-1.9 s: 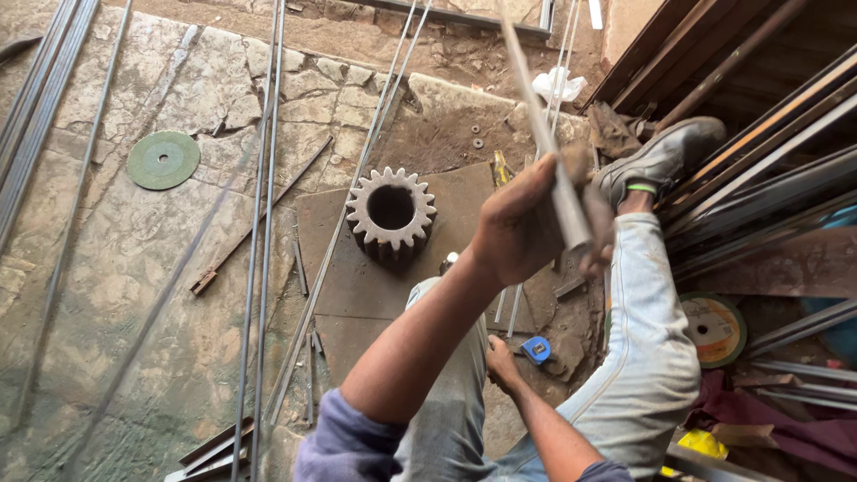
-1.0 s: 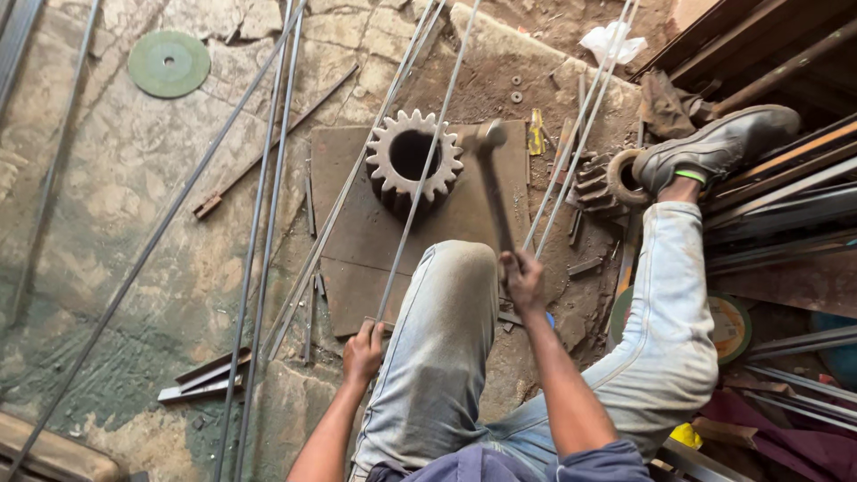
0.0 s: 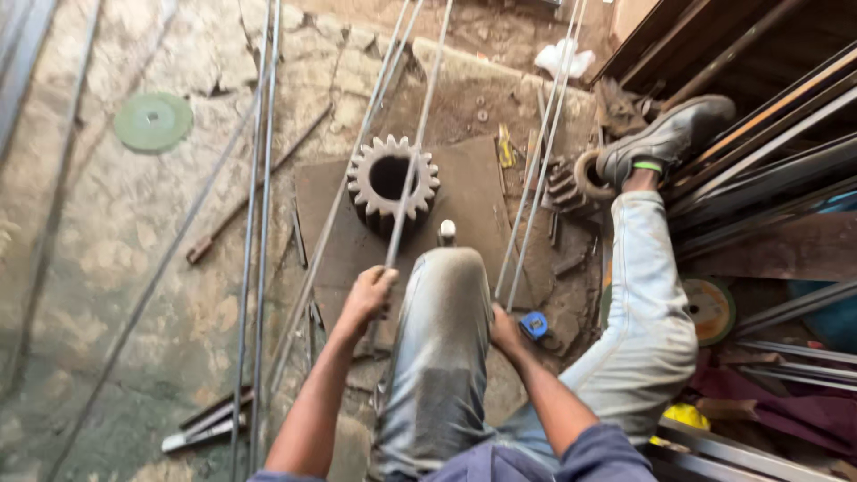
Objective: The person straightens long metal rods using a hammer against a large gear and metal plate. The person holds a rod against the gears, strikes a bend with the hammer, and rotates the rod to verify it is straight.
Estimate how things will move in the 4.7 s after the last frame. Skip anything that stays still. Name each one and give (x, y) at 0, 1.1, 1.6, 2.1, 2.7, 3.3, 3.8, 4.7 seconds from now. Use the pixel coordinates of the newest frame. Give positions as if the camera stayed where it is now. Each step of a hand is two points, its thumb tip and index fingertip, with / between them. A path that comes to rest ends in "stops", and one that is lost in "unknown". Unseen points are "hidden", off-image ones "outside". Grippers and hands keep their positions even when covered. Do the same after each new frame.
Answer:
long square metal rod: (415, 154) (596, 102) (576, 103) (581, 102) (409, 191) (409, 174) stops
metal hammer: (447, 240) (450, 241) (449, 240) (452, 239) (455, 242) (475, 139) (443, 194) (471, 228)
left hand: (396, 271)/(393, 283) (590, 150)/(630, 188) (565, 137)/(615, 175) (573, 117)/(608, 186) (394, 284)/(387, 290) (386, 262)/(384, 285) (394, 262)/(396, 287) (379, 294)/(379, 309)
right hand: (480, 312)/(483, 302) (477, 322)/(483, 316) (476, 324)/(482, 327) (480, 323)/(483, 324) (479, 301)/(476, 311) (482, 196)/(471, 191) (465, 227)/(469, 234) (479, 283)/(481, 280)

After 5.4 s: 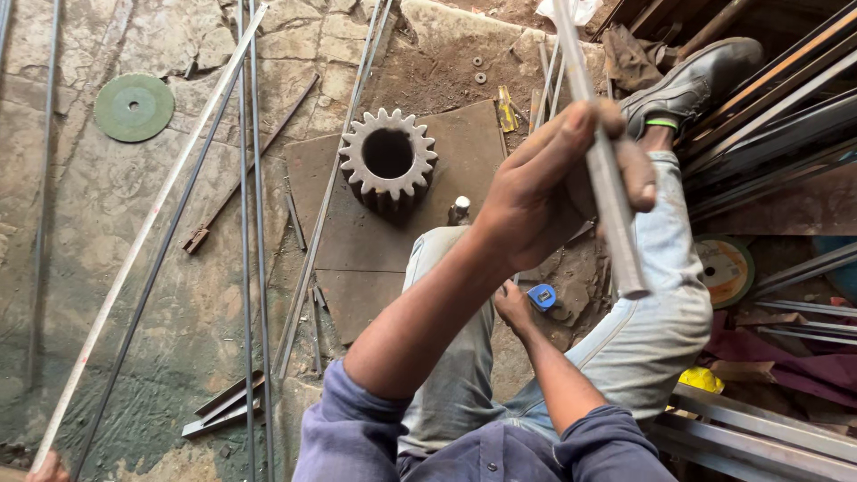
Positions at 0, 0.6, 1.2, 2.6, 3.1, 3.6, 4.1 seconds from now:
long square metal rod: (593, 134) (603, 127) (400, 168) (396, 180) (413, 146) (550, 161) (672, 138)
metal hammer: (459, 214) (458, 211) (458, 208) (441, 173) (436, 218) (431, 223) (430, 215)
left hand: (566, 115)/(611, 137) (571, 90)/(609, 118) (378, 286)/(383, 301) (367, 332)/(367, 340) (384, 302)/(383, 313) (537, 200)/(579, 210) (648, 125)/(679, 173)
right hand: (495, 285)/(498, 283) (494, 284)/(495, 290) (492, 275)/(490, 286) (460, 206)/(468, 206) (483, 284)/(488, 274) (479, 292)/(486, 282) (476, 292)/(488, 287)

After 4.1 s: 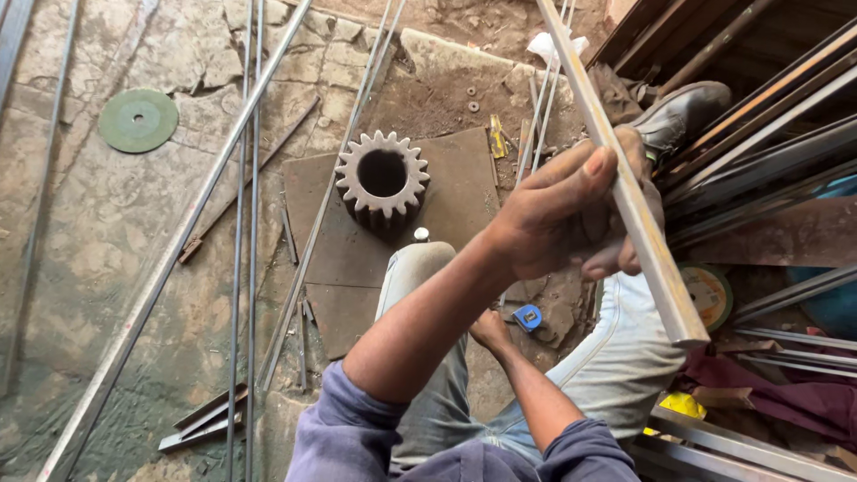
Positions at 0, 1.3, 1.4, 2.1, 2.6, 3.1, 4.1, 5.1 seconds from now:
long square metal rod: (619, 163) (397, 173) (397, 174) (399, 162) (458, 177) (609, 130) (612, 131) (403, 184)
metal hammer: (422, 237) (456, 215) (456, 194) (451, 221) (444, 236) (458, 265) (464, 270) (471, 232)
left hand: (597, 152)/(627, 194) (364, 318)/(357, 330) (365, 315)/(358, 327) (362, 310)/(359, 323) (426, 307)/(459, 272) (616, 210)/(661, 218) (616, 185)/(649, 241) (354, 350)/(351, 360)
right hand: (463, 315)/(476, 310) (471, 261)/(473, 276) (470, 244)/(470, 254) (469, 270)/(469, 271) (476, 307)/(478, 308) (482, 307)/(484, 309) (481, 309)/(482, 311) (482, 276)/(482, 280)

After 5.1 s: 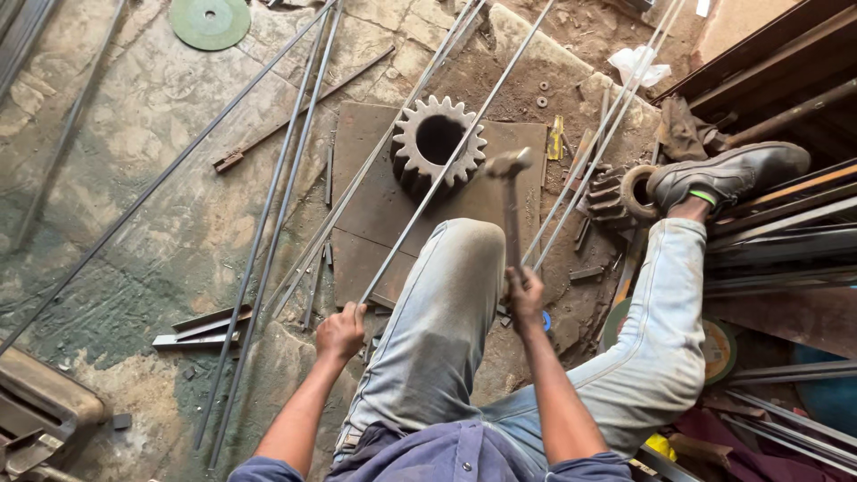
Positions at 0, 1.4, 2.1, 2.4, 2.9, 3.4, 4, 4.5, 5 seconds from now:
long square metal rod: (457, 151) (466, 132) (789, 165) outside (855, 156) outside (494, 126) (444, 200) (482, 152)
metal hammer: (512, 221) (473, 215) (486, 220) (494, 254) (491, 260) (495, 253) (488, 217) (488, 220) (493, 222)
left hand: (361, 303)/(354, 312) (396, 270)/(392, 282) (770, 311)/(808, 197) outside (850, 253)/outside outside/(850, 300) (428, 231)/(430, 239) (360, 362)/(351, 367) (440, 228)/(440, 232)
right hand: (510, 268)/(507, 272) (491, 292)/(500, 280) (489, 296)/(497, 284) (491, 298)/(502, 287) (490, 298)/(501, 291) (493, 297)/(492, 291) (495, 297)/(497, 290) (501, 294)/(499, 286) (501, 292)/(498, 290)

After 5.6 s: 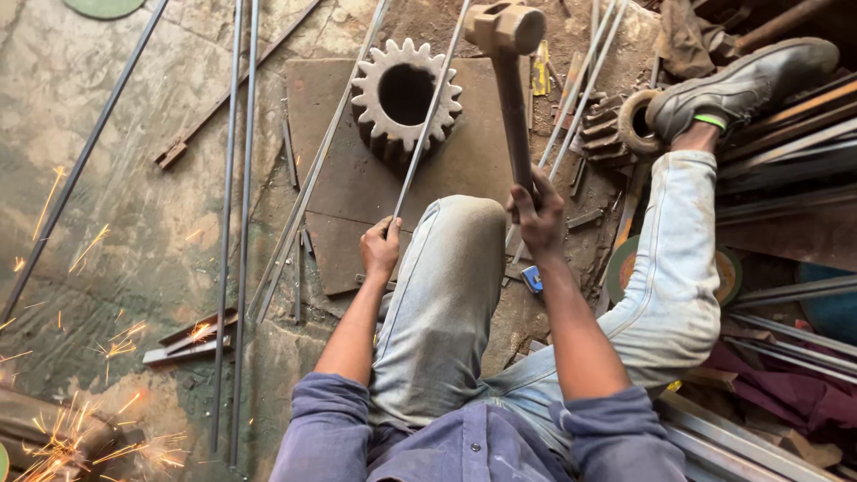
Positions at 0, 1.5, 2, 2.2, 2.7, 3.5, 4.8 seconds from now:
long square metal rod: (431, 114) (441, 60) (445, 69) (458, 56) (472, 28) (778, 241) outside
metal hammer: (514, 118) (451, 177) (460, 171) (464, 169) (464, 171) (462, 178) (458, 171)
left hand: (398, 220)/(392, 218) (408, 183)/(398, 170) (358, 294)/(360, 302) (385, 242)/(384, 253) (395, 225)/(394, 231) (784, 364)/(811, 198) (852, 232)/outside
right hand: (513, 191)/(518, 172) (491, 249)/(490, 245) (494, 245)/(491, 253) (498, 245)/(494, 253) (497, 252)/(497, 254) (489, 253)/(493, 248) (479, 264)/(489, 263)

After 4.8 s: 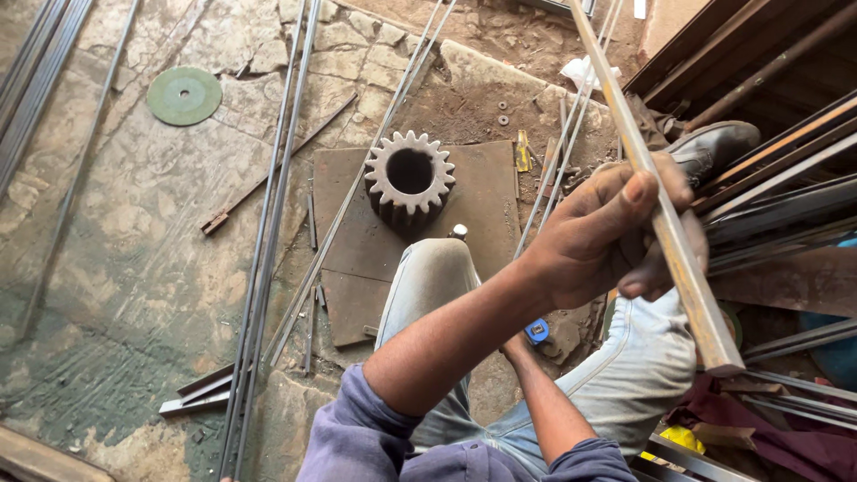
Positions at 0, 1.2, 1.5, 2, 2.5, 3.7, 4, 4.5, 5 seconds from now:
long square metal rod: (645, 174) (487, 193) (418, 176) (424, 178) (427, 170) (622, 95) (635, 81) (645, 89) (517, 151)
metal hammer: (459, 236) (459, 236) (459, 233) (488, 164) (466, 198) (458, 236) (456, 235) (458, 233) hidden
left hand: (631, 177)/(670, 209) (468, 241)/(485, 263) (378, 308)/(379, 328) (377, 305)/(378, 320) (381, 307)/(382, 319) (620, 152)/(666, 113) (625, 127)/(671, 159) (636, 121)/(672, 172) (493, 180)/(521, 199)
right hand: (482, 318)/(492, 318) (492, 315)/(489, 320) (487, 301)/(484, 310) (498, 224)/(493, 225) (477, 243)/(479, 246) (477, 321)/(480, 321) (477, 317)/(490, 307) (479, 314)/(489, 304) (484, 313)/(484, 316)

